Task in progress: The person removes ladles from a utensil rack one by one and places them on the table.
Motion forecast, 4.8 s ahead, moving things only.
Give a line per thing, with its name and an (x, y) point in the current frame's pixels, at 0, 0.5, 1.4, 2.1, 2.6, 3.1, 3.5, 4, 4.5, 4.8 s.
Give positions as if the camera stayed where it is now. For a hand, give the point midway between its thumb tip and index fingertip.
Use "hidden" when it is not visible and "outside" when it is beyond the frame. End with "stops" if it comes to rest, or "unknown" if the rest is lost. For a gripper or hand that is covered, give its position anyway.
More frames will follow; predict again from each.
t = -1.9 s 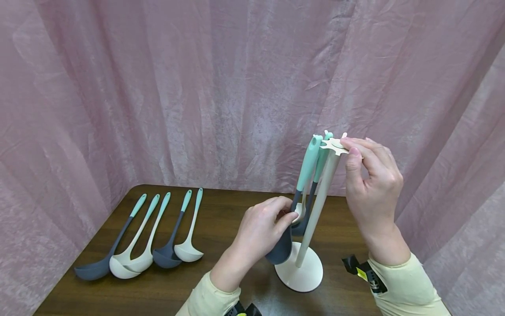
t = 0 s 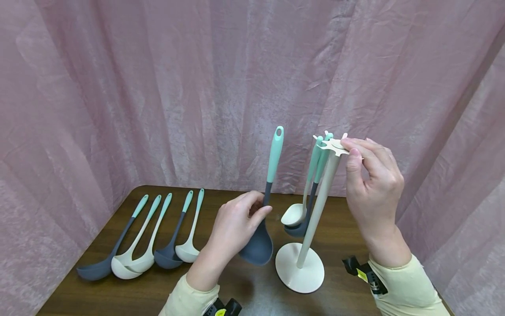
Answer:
dark gray ladle with mint handle: (267, 190) (257, 190) (244, 193) (237, 199) (233, 202) (231, 204) (228, 205) (225, 207) (222, 210) (220, 210)
left hand: (267, 207) (256, 206) (242, 208) (235, 210) (231, 213) (229, 214) (226, 215) (222, 217) (220, 219) (218, 219)

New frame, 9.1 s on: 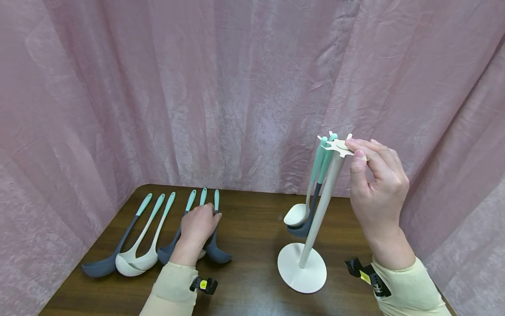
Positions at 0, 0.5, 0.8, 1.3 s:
left hand: (216, 216) (223, 210) (231, 205) unknown

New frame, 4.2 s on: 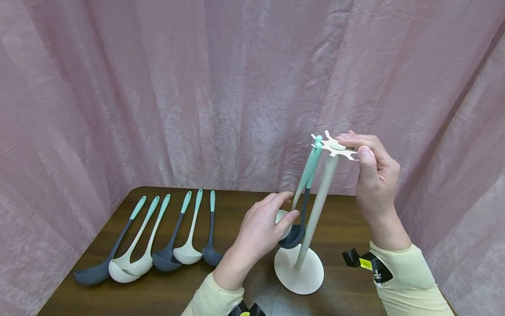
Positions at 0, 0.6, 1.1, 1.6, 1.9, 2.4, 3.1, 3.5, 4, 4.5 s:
left hand: (294, 204) (296, 208) (295, 209) (294, 210) (294, 211) (293, 213) (292, 213) stops

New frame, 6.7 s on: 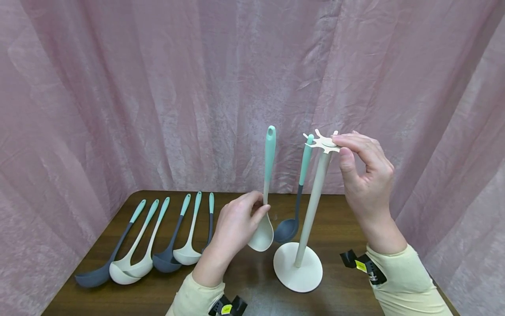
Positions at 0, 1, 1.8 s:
white ladle with mint handle: (267, 189) (254, 190) hidden
left hand: (265, 208) (253, 208) unknown

